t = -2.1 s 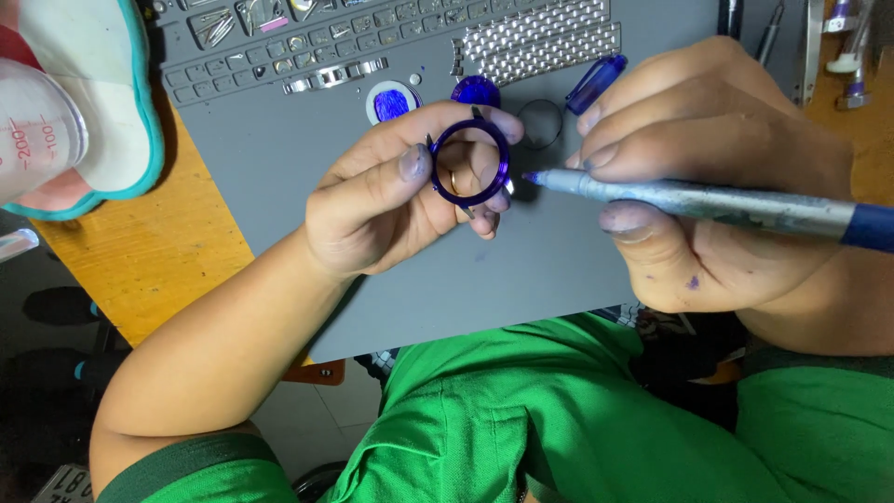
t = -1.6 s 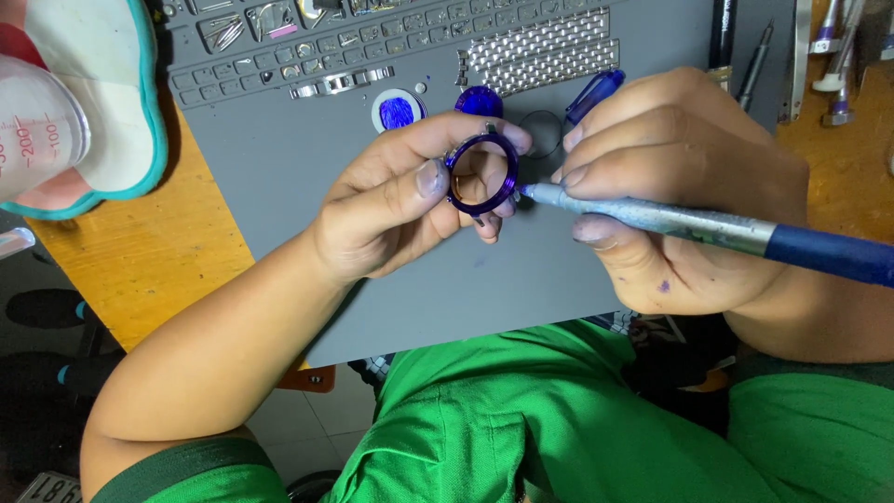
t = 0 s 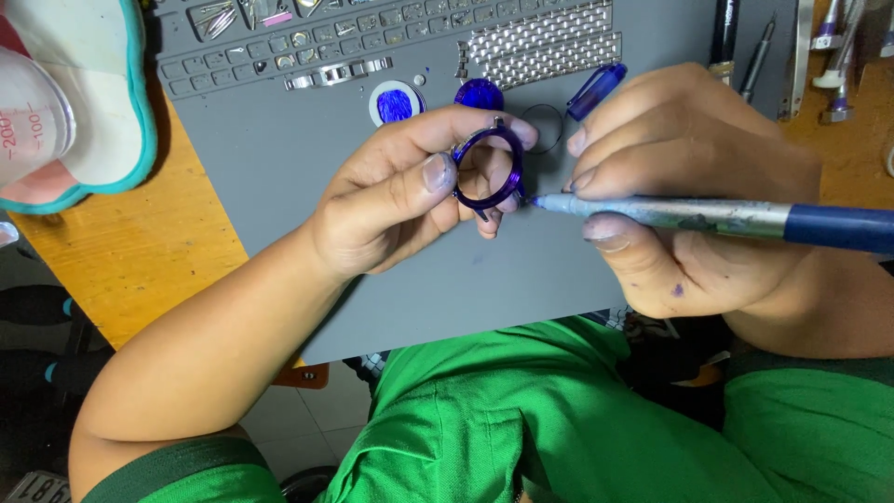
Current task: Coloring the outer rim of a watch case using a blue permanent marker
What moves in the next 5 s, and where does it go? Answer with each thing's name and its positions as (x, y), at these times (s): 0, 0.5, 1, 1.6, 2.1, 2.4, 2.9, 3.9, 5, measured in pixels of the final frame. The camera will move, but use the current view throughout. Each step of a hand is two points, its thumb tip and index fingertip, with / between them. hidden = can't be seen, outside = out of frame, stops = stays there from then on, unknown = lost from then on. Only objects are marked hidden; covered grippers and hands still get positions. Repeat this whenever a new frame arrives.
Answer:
blue-inked watch case: (487, 168) (489, 169) (488, 160) (490, 150) (525, 169) (529, 180) (531, 183) (504, 179) (511, 188)
blue permanent marker: (724, 218) (722, 218) (769, 178) (753, 155) (649, 130) (656, 120) (663, 121) (738, 218) (755, 230)
left hand: (443, 176)/(526, 135) (445, 174)/(528, 135) (442, 164)/(524, 124) (450, 139)/(523, 125) (486, 169)/(526, 180) (487, 194)/(528, 174) (531, 249)/(515, 120) (514, 237)/(483, 128) (522, 236)/(498, 129)
right hand: (591, 206)/(589, 188) (591, 206)/(589, 186) (640, 172)/(624, 130) (645, 145)/(616, 106) (551, 141)/(574, 90) (555, 131)/(574, 86) (566, 136)/(586, 90) (635, 190)/(641, 142) (637, 205)/(643, 159)

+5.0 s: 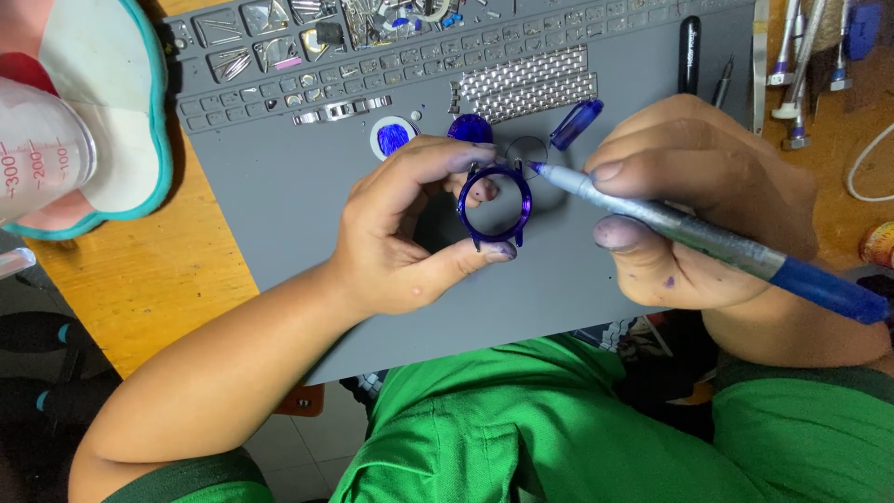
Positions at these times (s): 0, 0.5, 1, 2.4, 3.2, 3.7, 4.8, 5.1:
blue permanent marker: (703, 236) (696, 238) (685, 237) (711, 237) (705, 238) (746, 244) (727, 256) (743, 262)
left hand: (506, 248)/(482, 152) (507, 247)/(484, 152) (507, 248)/(484, 153) (509, 250)/(487, 158) (509, 250)/(487, 156) (504, 254)/(483, 153) (489, 263)/(482, 162) (495, 277)/(501, 176)
right hand: (603, 216)/(607, 176) (594, 217)/(598, 179) (589, 219)/(593, 184) (606, 214)/(611, 174) (598, 218)/(604, 178) (634, 220)/(632, 182) (624, 249)/(625, 197) (637, 253)/(641, 202)

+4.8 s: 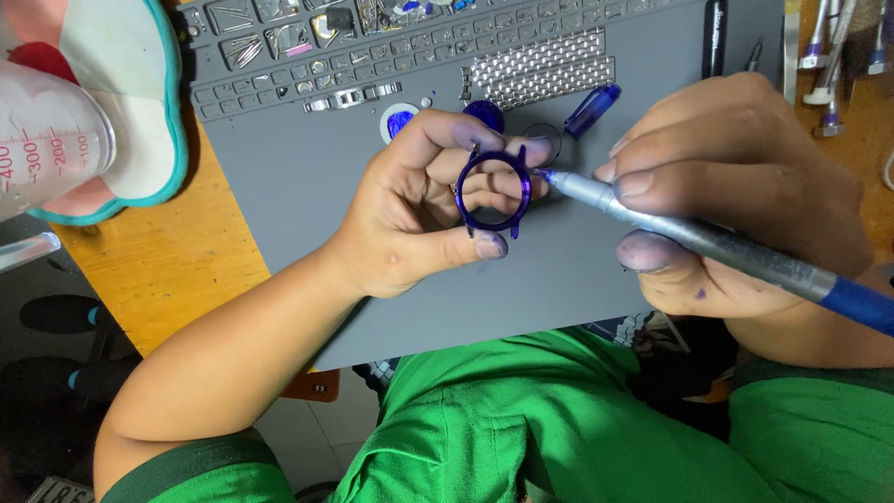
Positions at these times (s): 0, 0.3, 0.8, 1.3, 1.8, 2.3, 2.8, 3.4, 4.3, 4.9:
blue-inked watch case: (493, 191) (511, 210) (508, 211) (506, 208) (504, 207) (507, 207) (504, 206) (501, 203) (502, 204) (481, 213)
blue permanent marker: (740, 250) (758, 256) (684, 246) (680, 243) (666, 243) (676, 240) (675, 239) (668, 240) (673, 241) (713, 200)
left hand: (495, 254)/(489, 151) (501, 269)/(509, 166) (504, 268)/(509, 170) (501, 267)/(505, 174) (498, 266)/(504, 170) (500, 265)/(504, 173) (499, 262)/(503, 172) (496, 259)/(504, 169) (495, 259)/(503, 171) (452, 243)/(517, 195)
right hand: (632, 241)/(634, 188) (645, 246)/(652, 192) (580, 232)/(597, 199) (576, 223)/(593, 195) (574, 221)/(589, 196) (581, 212)/(594, 189) (580, 205)/(594, 186) (576, 215)/(585, 196) (577, 210)/(587, 187) (624, 171)/(635, 167)

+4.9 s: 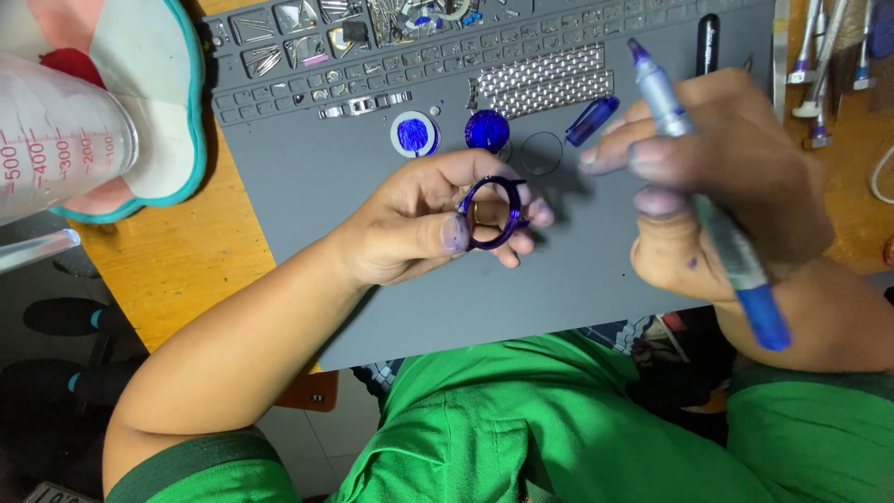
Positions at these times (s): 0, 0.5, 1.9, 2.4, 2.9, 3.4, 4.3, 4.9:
blue-inked watch case: (490, 212) (509, 242) (494, 199) stops
blue permanent marker: (705, 198) (574, 240) (718, 217) (685, 231) (687, 238) (684, 238) (666, 241) (695, 230)
left hand: (464, 238)/(524, 197) (483, 261)/(544, 215) (454, 190)/(530, 172) (456, 194)/(525, 174) (456, 191)/(524, 181) (458, 192)/(526, 175) (459, 192)/(523, 176) (457, 188)/(530, 181)
right hand: (624, 173)/(634, 169) (493, 277)/(529, 234) (625, 194)/(612, 179) (599, 206)/(588, 194) (601, 211)/(592, 201) (598, 212)/(594, 199) (586, 212)/(582, 191) (608, 204)/(601, 194)

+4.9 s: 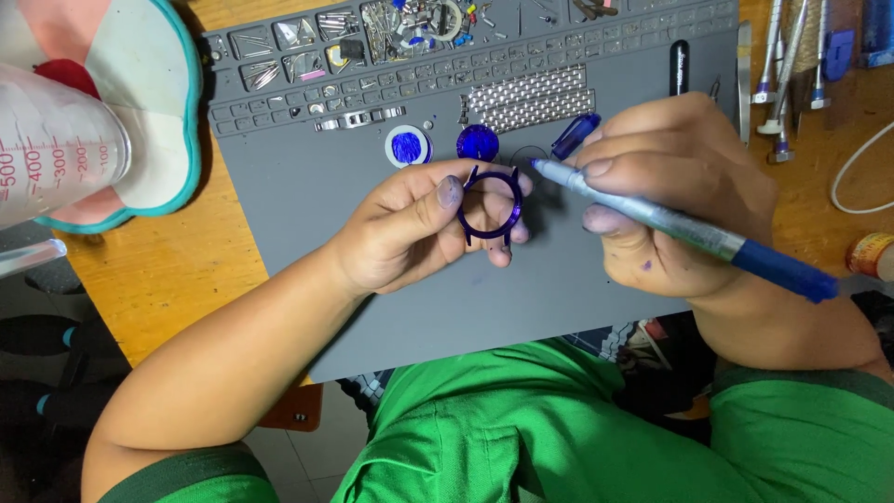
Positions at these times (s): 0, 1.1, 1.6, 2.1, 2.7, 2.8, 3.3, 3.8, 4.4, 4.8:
blue-inked watch case: (490, 205) (491, 207) (491, 202) (490, 206) (496, 193) (493, 191) (473, 158) (496, 202) stops
blue permanent marker: (679, 226) (675, 232) (715, 211) (708, 235) (698, 266) (703, 266) (716, 227) (713, 230) (676, 259) (677, 260)
left hand: (456, 192)/(523, 186) (458, 195)/(521, 187) (460, 202)/(520, 174) (509, 240)/(478, 166) (501, 228)/(489, 155) (490, 229)/(484, 150) (451, 184)/(471, 121) (505, 235)/(487, 162) (509, 236)/(498, 170) (505, 233)/(499, 166)
right hand: (599, 204)/(592, 196) (595, 205)/(585, 196) (621, 187)/(622, 159) (617, 216)/(620, 181) (602, 251)/(604, 216) (609, 249)/(608, 212) (620, 213)/(633, 177) (617, 229)/(617, 192) (588, 249)/(587, 214) (586, 250)/(587, 215)

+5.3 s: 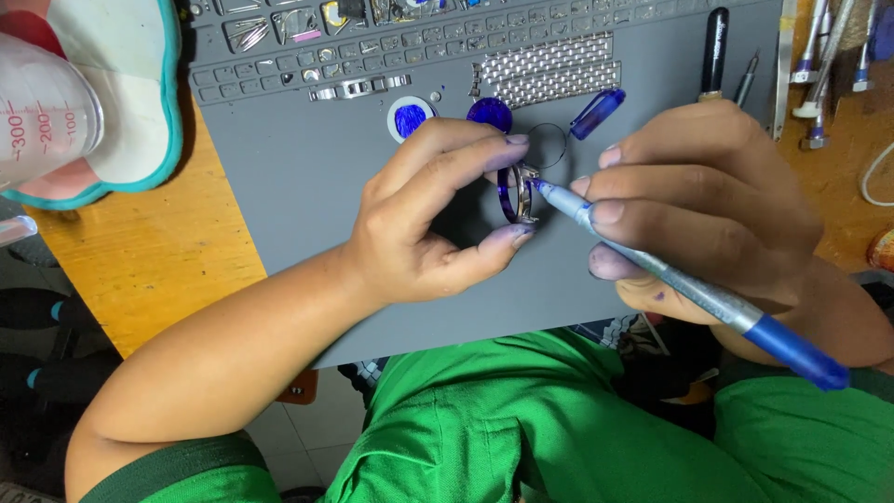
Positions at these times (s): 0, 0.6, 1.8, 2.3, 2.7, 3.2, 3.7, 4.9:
blue permanent marker: (684, 282) (662, 280) (662, 269) (678, 263) (709, 245) (709, 255) (687, 254) (687, 257)
right hand: (605, 259)/(605, 215) (598, 248)/(600, 213) (587, 240)/(594, 202) (593, 239)/(597, 196) (603, 224)/(608, 183) (606, 229)/(607, 189) (601, 236)/(602, 189) (604, 236)/(605, 195)

